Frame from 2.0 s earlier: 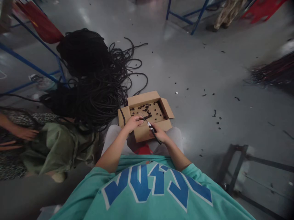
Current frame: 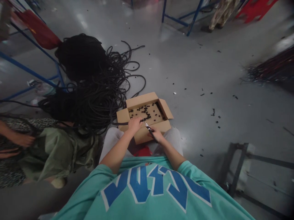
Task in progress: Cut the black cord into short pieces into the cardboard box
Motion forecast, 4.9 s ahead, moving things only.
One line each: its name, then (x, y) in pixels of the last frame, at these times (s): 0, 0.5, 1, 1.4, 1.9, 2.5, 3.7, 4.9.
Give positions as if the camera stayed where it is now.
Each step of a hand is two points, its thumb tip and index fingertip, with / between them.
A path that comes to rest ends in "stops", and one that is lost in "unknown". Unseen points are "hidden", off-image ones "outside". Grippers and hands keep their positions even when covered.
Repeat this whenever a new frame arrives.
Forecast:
black cord: (141, 121) (140, 119) (139, 117) (142, 121) (142, 120) (141, 122) (125, 124) (142, 119)

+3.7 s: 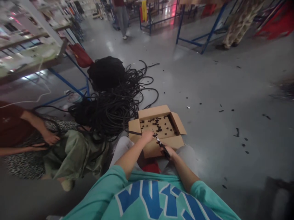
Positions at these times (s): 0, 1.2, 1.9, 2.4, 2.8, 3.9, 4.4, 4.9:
black cord: (137, 134) (153, 131) (152, 132) (152, 132) (154, 133) (152, 128) (153, 132) (154, 132)
left hand: (153, 137)/(153, 136) (155, 133)/(156, 134) (154, 134)/(155, 136) (154, 134)/(154, 134) (155, 135)/(156, 135) (153, 131)/(155, 128) (156, 134)/(156, 135) (157, 134)/(156, 134)

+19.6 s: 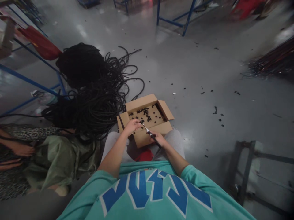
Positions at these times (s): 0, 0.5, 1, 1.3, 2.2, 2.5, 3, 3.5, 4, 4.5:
right hand: (150, 140)/(146, 133) (150, 141)/(146, 134) (149, 140)/(146, 134) (149, 140)/(146, 134) (149, 139)/(145, 132) (148, 139)/(145, 132) (149, 133)/(148, 131) (147, 139)/(145, 131) stops

